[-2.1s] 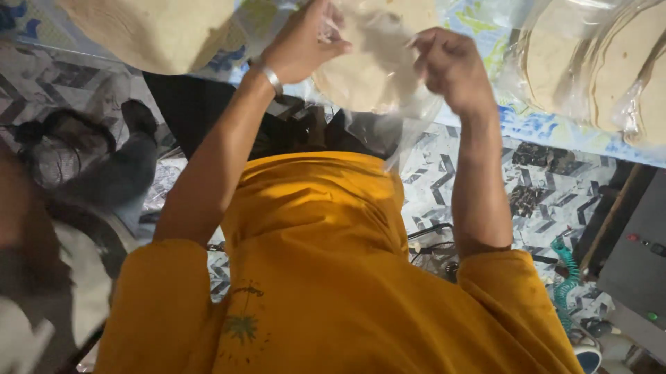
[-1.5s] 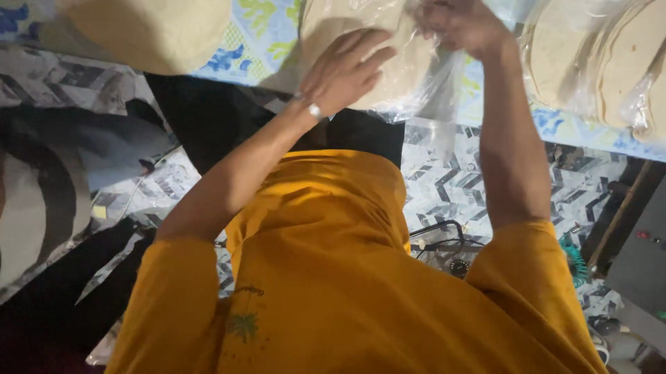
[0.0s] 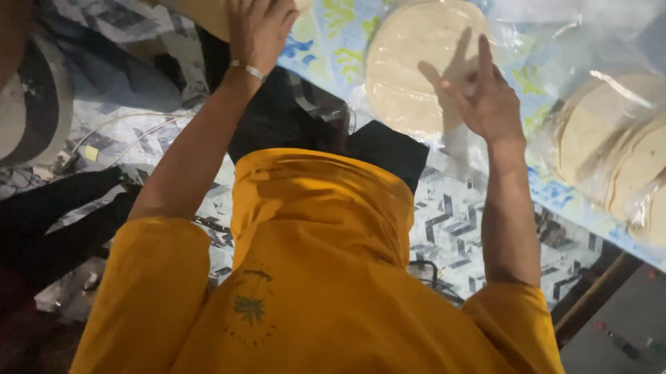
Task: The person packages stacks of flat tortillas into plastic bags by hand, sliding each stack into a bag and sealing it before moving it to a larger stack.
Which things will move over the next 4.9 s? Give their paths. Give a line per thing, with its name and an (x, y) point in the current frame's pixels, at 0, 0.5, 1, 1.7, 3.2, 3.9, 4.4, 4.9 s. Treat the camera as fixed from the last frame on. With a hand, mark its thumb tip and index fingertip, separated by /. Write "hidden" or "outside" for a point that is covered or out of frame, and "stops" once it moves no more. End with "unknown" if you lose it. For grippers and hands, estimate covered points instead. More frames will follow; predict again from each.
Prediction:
stack of tortillas with dark brown spots: (224, 8) hidden hidden (443, 84) (437, 92) stops
clear plastic bag: hidden hidden (483, 139) (453, 172) (462, 155) (467, 126) (446, 104) (445, 98)
right hand: (441, 84)/(489, 34) (460, 80)/(501, 39) (503, 79)/(522, 59) (495, 95)/(489, 97) (495, 120)/(490, 120) (533, 99)/(516, 104) (520, 77)/(516, 78) (519, 57)/(517, 61)

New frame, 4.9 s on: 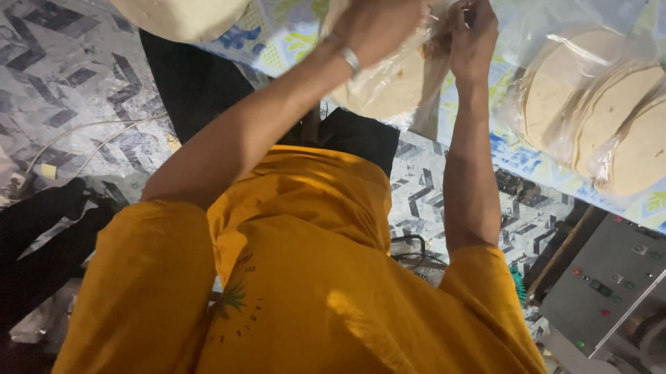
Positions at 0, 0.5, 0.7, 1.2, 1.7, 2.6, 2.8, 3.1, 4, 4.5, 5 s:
clear plastic bag: (393, 60) (399, 55) (391, 58) (380, 56) stops
right hand: (456, 8)/(455, 13) (466, 1)/(474, 0) (408, 71)/(404, 52) (423, 59)/(422, 43) (380, 121)/(406, 24) (382, 111)/(400, 22) (385, 122)/(406, 34) (385, 122)/(405, 36) (387, 111)/(407, 23) (389, 112)/(410, 27) (375, 122)/(398, 32)

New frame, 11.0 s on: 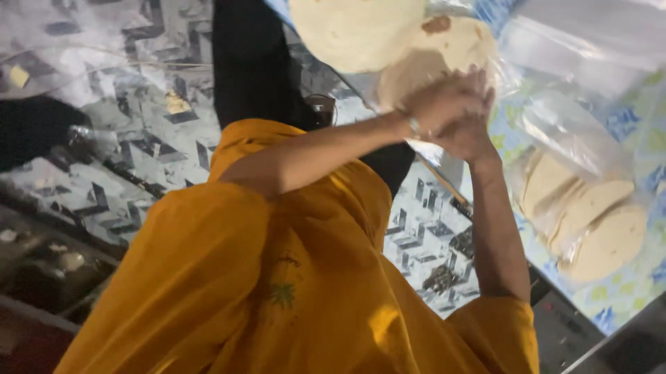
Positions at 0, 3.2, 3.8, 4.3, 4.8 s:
stack of tortillas with an orange scorch mark: (356, 23) (446, 89) (456, 95) (463, 108) (454, 112)
left hand: (470, 100)/(482, 79) (424, 44)/(418, 46) (449, 98)/(474, 68) (416, 130)/(429, 114) (422, 101)/(441, 102)
right hand: (422, 133)/(456, 78) (488, 109)/(506, 113) (458, 109)/(483, 83) (439, 134)/(443, 132) (430, 139)/(439, 134)

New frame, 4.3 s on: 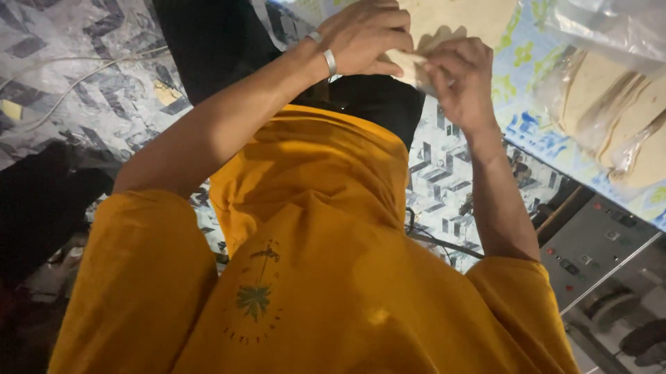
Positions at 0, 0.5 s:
left hand: (398, 70)/(407, 46) (396, 31)/(419, 25)

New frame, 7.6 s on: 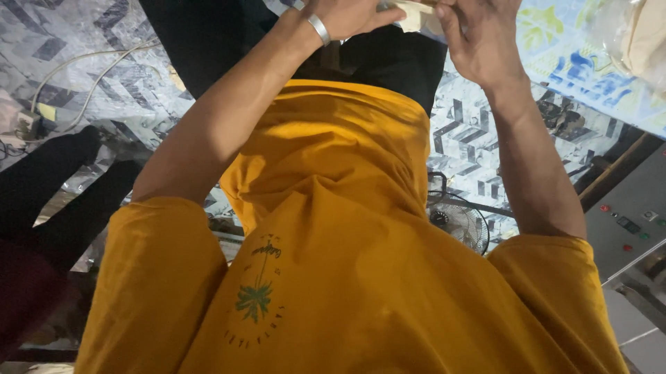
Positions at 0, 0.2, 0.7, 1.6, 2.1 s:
stack of tortillas with an orange scorch mark: (416, 15) (420, 16) (409, 15) outside outside
right hand: (450, 11)/(447, 15) (455, 11)/(448, 4) (423, 38)/(428, 3) outside outside

